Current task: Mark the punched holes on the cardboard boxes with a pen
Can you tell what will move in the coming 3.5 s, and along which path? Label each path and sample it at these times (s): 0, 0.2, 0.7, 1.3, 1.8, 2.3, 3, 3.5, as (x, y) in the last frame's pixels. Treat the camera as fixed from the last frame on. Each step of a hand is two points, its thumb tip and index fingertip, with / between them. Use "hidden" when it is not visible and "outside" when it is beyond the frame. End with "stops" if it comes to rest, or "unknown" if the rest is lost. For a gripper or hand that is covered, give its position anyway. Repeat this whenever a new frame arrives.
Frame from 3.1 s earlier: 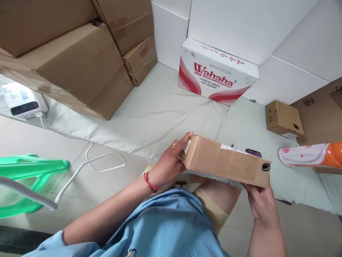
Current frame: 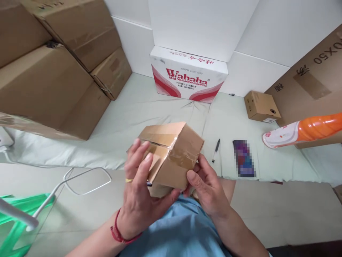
long taped brown cardboard box: (170, 156) (166, 155) (198, 126) (168, 137) (166, 159) (165, 163) stops
black and clear pen: (216, 151) (216, 151) (215, 150) (241, 165) (262, 181) (241, 155) (219, 143) (222, 144)
left hand: (184, 187)/(155, 160) (180, 180)/(150, 167) (189, 145)/(187, 113) (185, 159)/(206, 121) (176, 165)/(178, 138) (187, 163)/(196, 152) stops
right hand: (187, 172)/(182, 152) (181, 185)/(174, 158) (221, 150)/(215, 146) (233, 162)/(233, 162) (248, 171)/(248, 171) (227, 150)/(228, 149) (203, 141)/(201, 144) (209, 141)/(208, 142)

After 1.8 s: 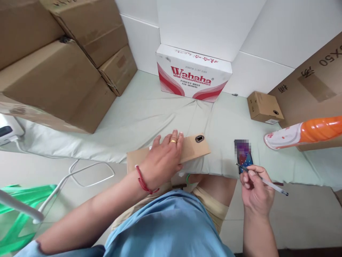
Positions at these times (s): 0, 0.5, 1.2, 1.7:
black and clear pen: (263, 180) (243, 153) (221, 140) (225, 142)
left hand: (178, 162)/(181, 135) (189, 159)/(199, 149) stops
right hand: (249, 170)/(249, 170) (229, 148)/(230, 147) (205, 138)/(204, 141) (212, 138)/(210, 140)

